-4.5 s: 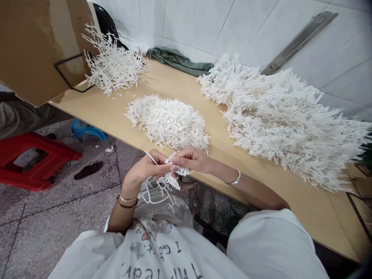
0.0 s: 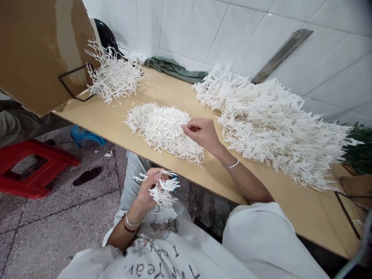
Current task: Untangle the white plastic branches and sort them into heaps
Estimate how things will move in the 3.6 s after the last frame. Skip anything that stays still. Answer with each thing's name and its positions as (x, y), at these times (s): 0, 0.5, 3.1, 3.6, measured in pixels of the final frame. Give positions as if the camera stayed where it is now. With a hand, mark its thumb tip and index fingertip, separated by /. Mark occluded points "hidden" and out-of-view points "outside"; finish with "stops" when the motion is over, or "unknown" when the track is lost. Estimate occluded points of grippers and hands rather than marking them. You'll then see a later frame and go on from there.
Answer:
white plastic branch: hidden (158, 190) (164, 175) (165, 168)
right hand: (184, 126)/(194, 135) (184, 129)/(184, 138) (193, 152)/(210, 166) (179, 144)/(189, 157)

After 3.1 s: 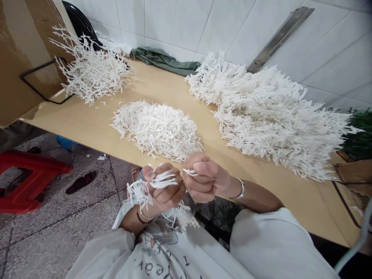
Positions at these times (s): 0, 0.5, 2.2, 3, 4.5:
white plastic branch: (157, 194) (158, 186) (150, 182) (146, 180) (142, 191)
left hand: (157, 164)/(157, 184) (167, 171)/(165, 189) unknown
right hand: (190, 169)/(213, 182) (172, 156)/(186, 170) (161, 172)/(177, 177) (199, 105)/(215, 120) (172, 149)/(178, 159)

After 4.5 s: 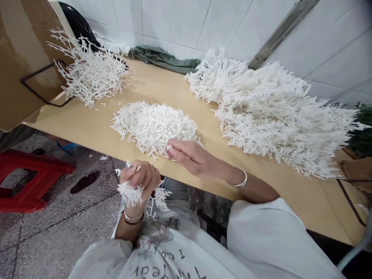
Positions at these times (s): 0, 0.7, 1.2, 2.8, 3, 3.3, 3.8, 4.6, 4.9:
white plastic branch: (141, 194) (154, 187) (152, 199) (152, 189) (153, 195) (149, 196) (158, 196) (154, 183) (152, 175)
left hand: (135, 168)/(133, 186) (160, 167)/(159, 187) (151, 172)/(153, 197) unknown
right hand: (171, 152)/(177, 161) (166, 166)/(173, 161) (161, 195)/(165, 189) (162, 179)/(181, 184) (162, 183)/(179, 187) (163, 176)/(181, 183) (168, 162)/(189, 172) (160, 158)/(170, 166) (157, 156)/(171, 167)

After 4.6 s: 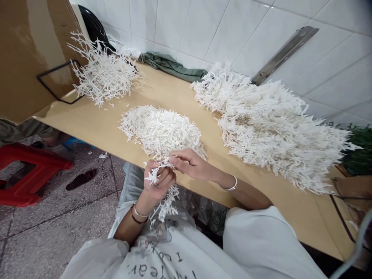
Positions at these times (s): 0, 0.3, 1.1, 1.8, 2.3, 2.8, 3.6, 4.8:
white plastic branch: (161, 186) (159, 178) (161, 203) (158, 203) (153, 201) (157, 177) (156, 161) (171, 185)
left hand: (162, 163)/(153, 177) (162, 157)/(157, 170) (160, 178)/(156, 197) (159, 193)/(153, 198) (161, 193)/(150, 202) (168, 166)/(168, 174) (171, 151)/(169, 160) (164, 161)/(161, 183)
right hand: (170, 162)/(177, 170) (167, 160)/(178, 171) (181, 182)/(199, 193) (181, 189)/(199, 196) (174, 187)/(190, 195) (181, 166)/(197, 177) (184, 141)/(183, 158) (185, 160)/(199, 174)

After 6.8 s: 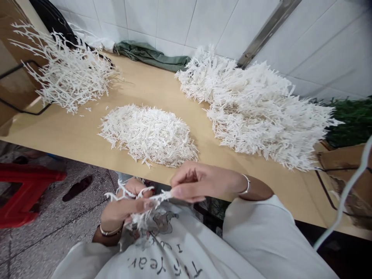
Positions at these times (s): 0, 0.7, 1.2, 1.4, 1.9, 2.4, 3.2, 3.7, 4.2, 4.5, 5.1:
white plastic branch: (142, 206) (139, 198) (135, 194) (137, 190) (132, 190) (136, 195) (125, 185) (132, 191) (131, 206) (130, 209) (136, 204)
right hand: (169, 193)/(192, 201) (163, 174)/(172, 173) (158, 190)/(175, 195) (155, 188)/(162, 188) (152, 182)/(161, 186) (154, 191)/(176, 192) (173, 124)/(169, 127) (151, 177)/(149, 167) (148, 186)/(169, 188) (144, 188)/(162, 190) (151, 187)/(166, 193)

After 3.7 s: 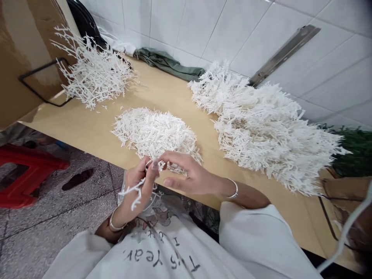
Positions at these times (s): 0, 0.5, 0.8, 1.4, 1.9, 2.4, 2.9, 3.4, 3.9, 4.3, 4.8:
white plastic branch: (141, 189) (140, 202) (138, 206) (144, 201) (158, 213) (152, 203) (149, 202) (146, 202) (145, 199) (137, 192) (141, 189)
left hand: (157, 163)/(152, 178) (157, 182)/(149, 197) (151, 182)/(146, 197) (158, 181)/(153, 193) (157, 194)/(148, 199) (150, 178)/(145, 188) (152, 187)/(145, 195) (149, 187)/(144, 194) (156, 185)/(148, 194) (150, 172)/(151, 182) (154, 173)/(148, 189)
right hand: (162, 179)/(159, 169) (159, 187)/(176, 191) (153, 188)/(169, 193) (160, 188)/(173, 196) (170, 196)/(186, 194) (171, 178)/(181, 183) (167, 174)/(177, 182) (163, 173)/(173, 181) (159, 177)/(171, 186) (150, 181)/(156, 184) (155, 191)/(175, 193)

